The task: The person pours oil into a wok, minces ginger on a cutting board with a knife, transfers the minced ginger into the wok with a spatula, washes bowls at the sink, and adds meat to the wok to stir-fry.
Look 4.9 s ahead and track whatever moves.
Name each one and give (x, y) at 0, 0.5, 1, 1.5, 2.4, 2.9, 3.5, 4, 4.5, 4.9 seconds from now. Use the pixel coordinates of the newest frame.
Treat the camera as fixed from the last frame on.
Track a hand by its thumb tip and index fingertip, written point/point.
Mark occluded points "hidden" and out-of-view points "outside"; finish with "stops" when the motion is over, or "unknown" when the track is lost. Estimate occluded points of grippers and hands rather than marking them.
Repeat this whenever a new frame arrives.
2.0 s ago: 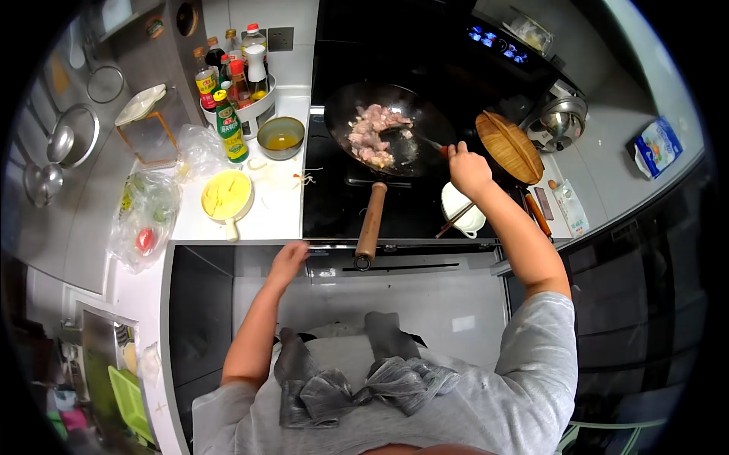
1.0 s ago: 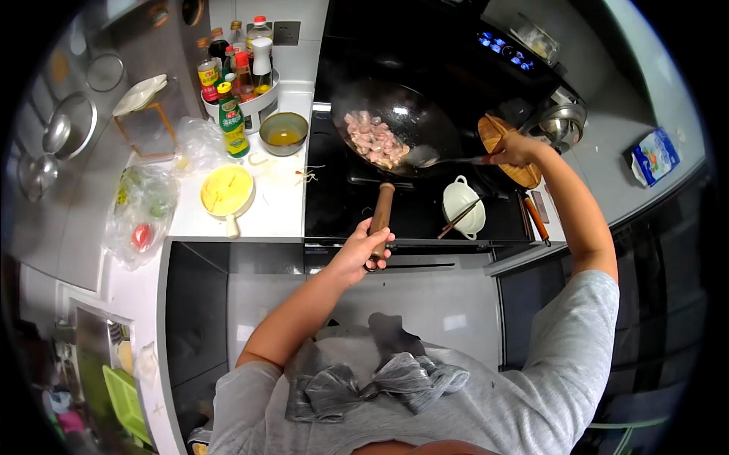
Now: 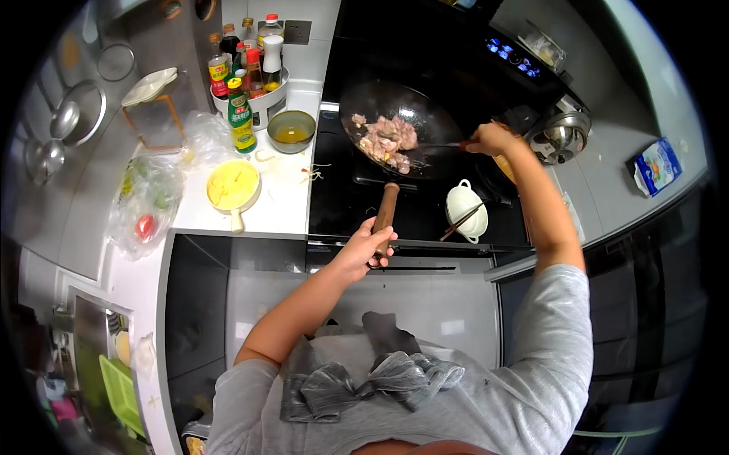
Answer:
metal spatula with wooden handle: (440, 146) (467, 156) (444, 144) (445, 148) (471, 160) (446, 136) (446, 142) (435, 156) (430, 158) (407, 143)
right hand: (468, 150)/(474, 145) (510, 155)/(516, 145) (477, 157)/(484, 147) (482, 153)/(488, 147) (507, 160)/(513, 152) (485, 142)/(489, 134) (485, 161)/(481, 149) (471, 176)/(465, 163) (456, 182)/(453, 174) (431, 171)/(430, 158)

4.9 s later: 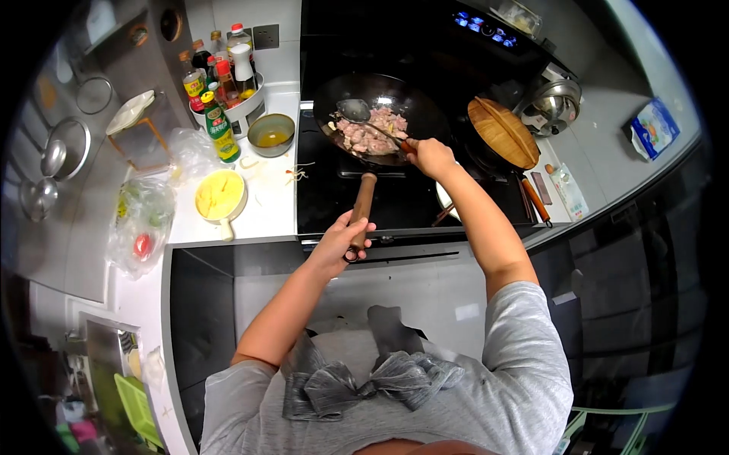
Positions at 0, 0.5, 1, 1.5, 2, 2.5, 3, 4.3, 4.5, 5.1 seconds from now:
metal spatula with wooden handle: (382, 131) (408, 135) (411, 152) (423, 147) (429, 149) (443, 146) (441, 136) (449, 162) stops
left hand: (365, 219)/(365, 211) (365, 219)/(366, 211) (351, 221)/(359, 215) (274, 303)/(267, 301) (266, 341)/(256, 339) (270, 318)/(259, 316) (264, 332)/(254, 331) (254, 324)/(253, 324) (256, 316)/(254, 327) (261, 314)/(257, 326)
right hand: (410, 156)/(407, 143) (435, 151)/(437, 146) (451, 168)/(449, 155) (461, 158)/(461, 149) (456, 193)/(466, 186) (449, 199)/(434, 193) (444, 187)/(433, 199) (439, 239)/(444, 235) stops

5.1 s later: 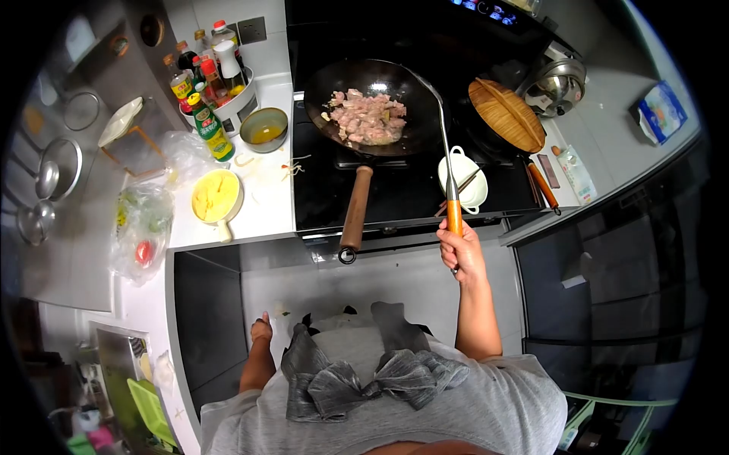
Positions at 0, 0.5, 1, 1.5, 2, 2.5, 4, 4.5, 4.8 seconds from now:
metal spatula with wooden handle: (447, 151) (437, 150) (434, 151) (439, 148) (428, 141) (433, 142) (422, 140) stops
left hand: (266, 312)/(263, 323) (244, 308)/(241, 318) (242, 314)/(239, 324) (265, 308)/(261, 315) (258, 333)/(254, 339) (265, 318)/(260, 325) (270, 325)/(265, 330) stops
right hand: (439, 231)/(445, 227) (425, 234)/(428, 228) (423, 223)/(440, 204) (443, 218)/(452, 199) (431, 209)/(443, 188) (436, 210)/(449, 187) (429, 206)/(442, 183) (428, 202)/(441, 181) (427, 201)/(440, 179)

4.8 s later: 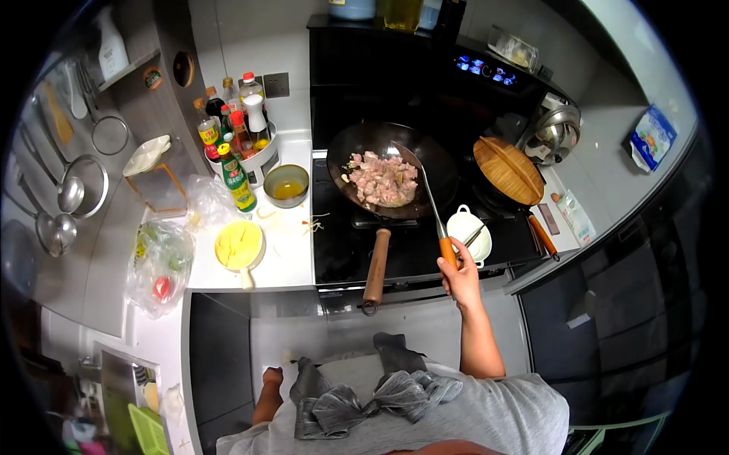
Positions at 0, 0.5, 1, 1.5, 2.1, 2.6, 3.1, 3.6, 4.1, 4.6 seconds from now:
metal spatula with wooden handle: (433, 202) (436, 202) (443, 217) (415, 186) (398, 184) (448, 212) (413, 174) (449, 212) (415, 178) (430, 202)
pile of pink meat pieces: (382, 180) (382, 180) (382, 180) (375, 176) (380, 177) (389, 189) (380, 173) (392, 191) (384, 173) (388, 187)
left hand: (283, 367)/(277, 372) (283, 367)/(277, 373) (303, 321)/(301, 324) (381, 274)/(376, 263) (381, 273)/(376, 261) (388, 278)/(376, 262) stops
right hand: (439, 259)/(450, 239) (443, 260)/(453, 241) (495, 249)/(485, 226) (441, 221)/(437, 198) (420, 213)/(415, 193) (496, 228)/(486, 222) (428, 203)/(426, 186) (497, 234)/(487, 217) (437, 212)/(433, 191) (470, 229)/(458, 208)

